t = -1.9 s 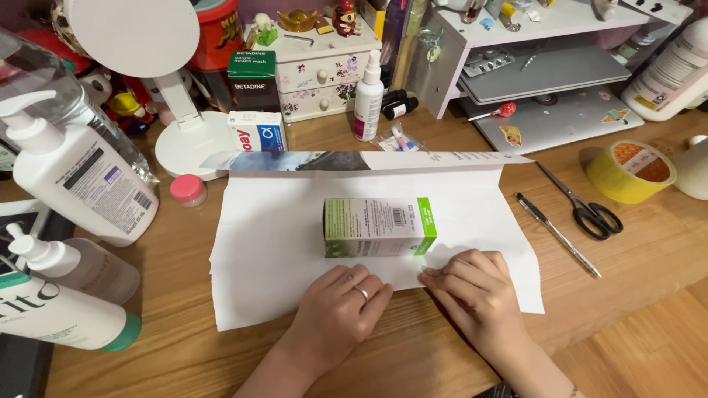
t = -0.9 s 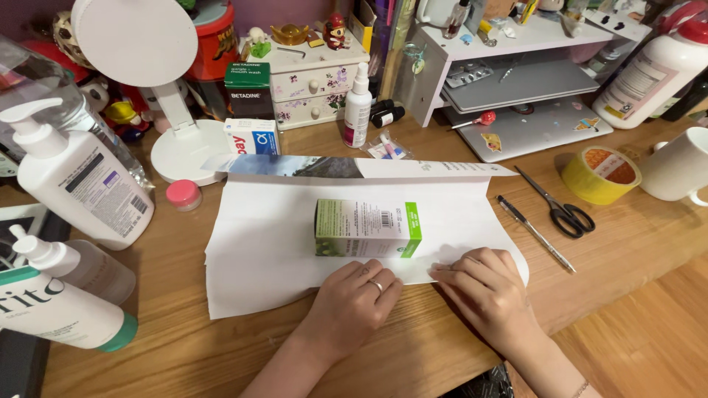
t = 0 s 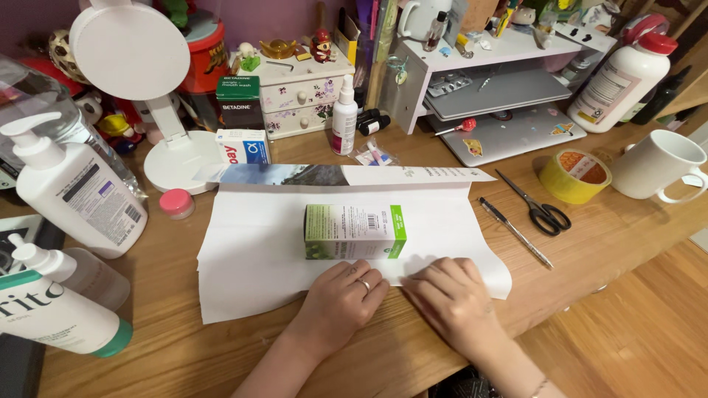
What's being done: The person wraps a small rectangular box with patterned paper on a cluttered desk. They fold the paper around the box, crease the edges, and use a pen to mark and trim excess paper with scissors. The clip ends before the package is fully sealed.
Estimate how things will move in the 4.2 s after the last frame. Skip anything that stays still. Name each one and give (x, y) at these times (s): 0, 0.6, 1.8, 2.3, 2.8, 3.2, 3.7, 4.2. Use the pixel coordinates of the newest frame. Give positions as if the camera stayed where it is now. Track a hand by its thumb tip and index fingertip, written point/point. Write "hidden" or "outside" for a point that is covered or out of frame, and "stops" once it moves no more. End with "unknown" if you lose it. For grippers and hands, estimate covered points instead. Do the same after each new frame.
white wrapping paper with printed back: (348, 234) (348, 234) (349, 237) (349, 239) (352, 237) (349, 235) (351, 241) (357, 249)
left hand: (372, 293)/(376, 286) (371, 294)/(378, 287) (341, 302)/(344, 299) (303, 307)/(306, 304) (230, 315)/(231, 309) (203, 325)/(196, 322) (246, 329)/(241, 313) (357, 365)/(341, 311)
right hand: (406, 290)/(406, 277) (530, 282)/(536, 277) (399, 296)/(398, 292) (402, 297)/(401, 292) (405, 296)/(404, 292) (408, 296)/(407, 291) (416, 319)/(402, 306) (402, 335)/(371, 312)

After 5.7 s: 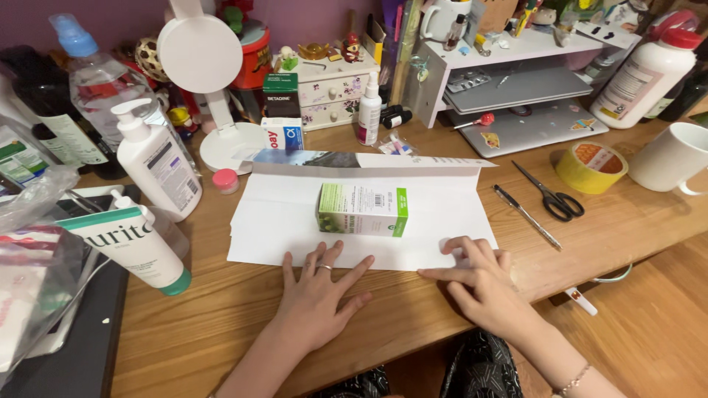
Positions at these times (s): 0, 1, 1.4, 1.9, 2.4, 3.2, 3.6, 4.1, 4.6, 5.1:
black-handled scissors: (549, 195) (549, 195) (549, 195) (549, 195) (549, 195) (546, 194) (548, 198) (545, 186) (454, 210) (396, 199)
left hand: (368, 296)/(371, 257) (367, 295)/(370, 257) (361, 293)/(360, 259) (300, 284)/(301, 267) (255, 278)/(243, 272) (272, 264)/(239, 231) (269, 256)/(236, 226) (259, 236)/(226, 215) (260, 239)/(229, 226) (265, 229)/(238, 217)
right hand: (452, 284)/(425, 272) (422, 261)/(402, 256) (371, 255)/(365, 251) (375, 257)/(370, 254) (374, 256)/(368, 253) (561, 199)/(559, 186) (557, 208)/(570, 207) (548, 203)/(548, 190) (429, 231)/(439, 197) (385, 224)/(399, 189)

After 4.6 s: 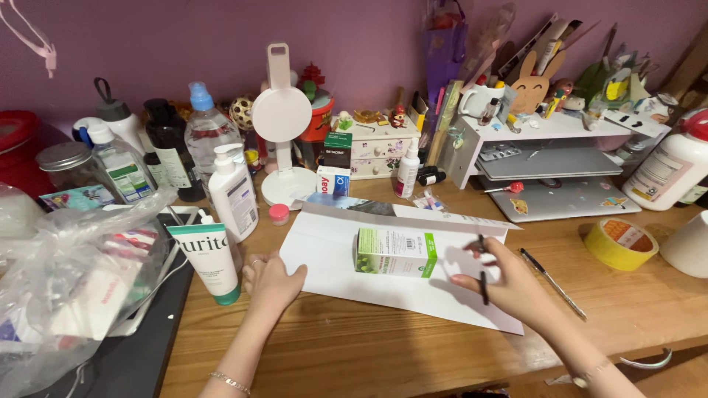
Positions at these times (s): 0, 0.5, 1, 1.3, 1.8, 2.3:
white wrapping paper with printed back: (398, 262) (399, 263) (418, 262) (425, 261) (429, 272) (429, 286)
small green and white box: (395, 253) (396, 253) (408, 241) (411, 241) (413, 249) (409, 253)
black-handled scissors: (481, 263) (429, 247) (433, 244) (434, 244) (436, 265) (424, 274)
left hand: (305, 270)/(280, 254) (309, 262)/(287, 248) (279, 221)/(310, 229) (366, 260)/(331, 236) (364, 248)/(367, 241) (351, 258)/(345, 250)
right hand: (458, 282)/(469, 253) (418, 271)/(433, 242) (419, 263)/(447, 246) (422, 265)/(452, 252) (424, 284)/(450, 267) (408, 287)/(442, 273)

